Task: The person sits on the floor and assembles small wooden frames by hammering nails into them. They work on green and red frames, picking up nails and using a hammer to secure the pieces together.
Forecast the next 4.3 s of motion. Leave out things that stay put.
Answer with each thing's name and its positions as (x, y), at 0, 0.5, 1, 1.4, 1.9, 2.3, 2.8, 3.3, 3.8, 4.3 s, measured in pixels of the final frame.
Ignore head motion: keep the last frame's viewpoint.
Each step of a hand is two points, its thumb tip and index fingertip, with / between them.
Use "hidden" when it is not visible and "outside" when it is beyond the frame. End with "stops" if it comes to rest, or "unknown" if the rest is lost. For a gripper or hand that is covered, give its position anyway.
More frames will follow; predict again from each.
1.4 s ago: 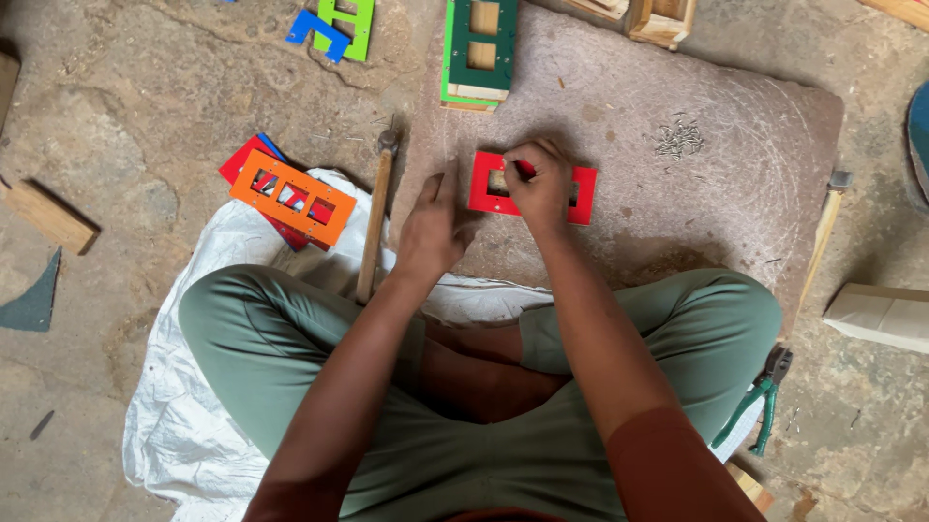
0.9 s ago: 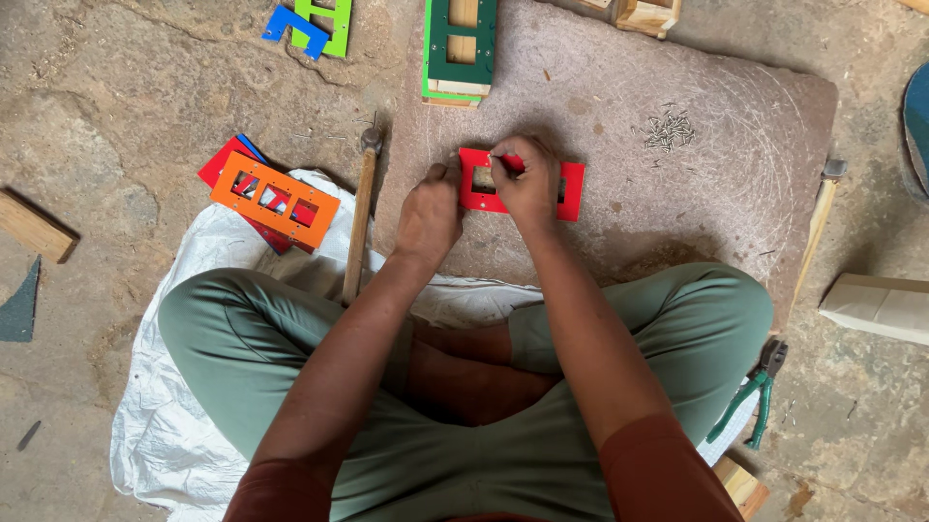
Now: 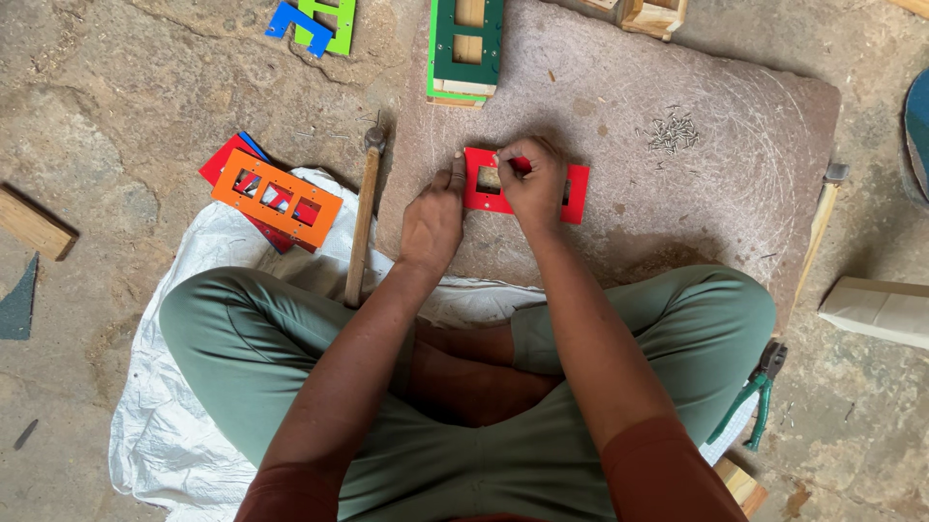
wooden-handled hammer: (364, 215) (364, 215) (374, 205) (385, 190) (458, 201) (441, 206) (421, 200) (398, 216) stops
left hand: (443, 200)/(452, 155) (438, 222)/(437, 173) (393, 259)/(354, 213) (395, 244)/(381, 222) (449, 255)/(452, 207) (438, 256)/(434, 205) (426, 250)/(408, 198) (457, 207)/(456, 141) (458, 211)/(448, 131) (411, 245)/(374, 198)

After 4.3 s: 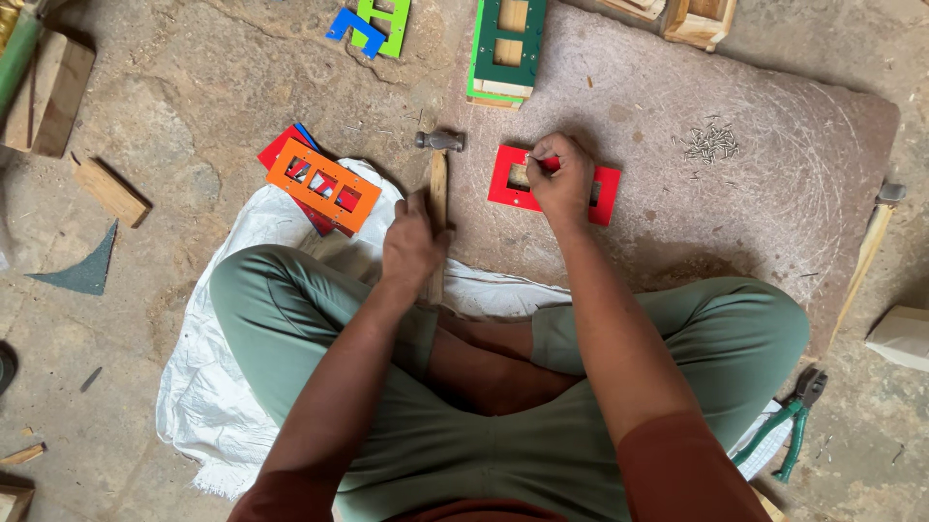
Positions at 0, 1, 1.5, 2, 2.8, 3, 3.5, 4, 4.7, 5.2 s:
wooden-handled hammer: (438, 207) (496, 185) (493, 185) (496, 178) (494, 184) (493, 181) (461, 173) (422, 222) (402, 209) (406, 205)
left hand: (448, 236)/(418, 190) (482, 219)/(503, 170) (472, 225)/(496, 172) (475, 226)/(498, 170) (473, 225)/(499, 172) (473, 221)/(499, 166) (444, 225)/(459, 169) (418, 252)/(416, 199) (413, 226)/(388, 183) (418, 219)/(391, 176)
right hand: (531, 158)/(539, 154) (536, 156)/(545, 152) (536, 158)/(545, 154) (535, 156)/(545, 152) (537, 155)/(545, 153) (536, 155)/(545, 153) (540, 153)/(547, 150) (559, 152)/(552, 136) (527, 206)/(553, 136) (535, 198)/(557, 130)

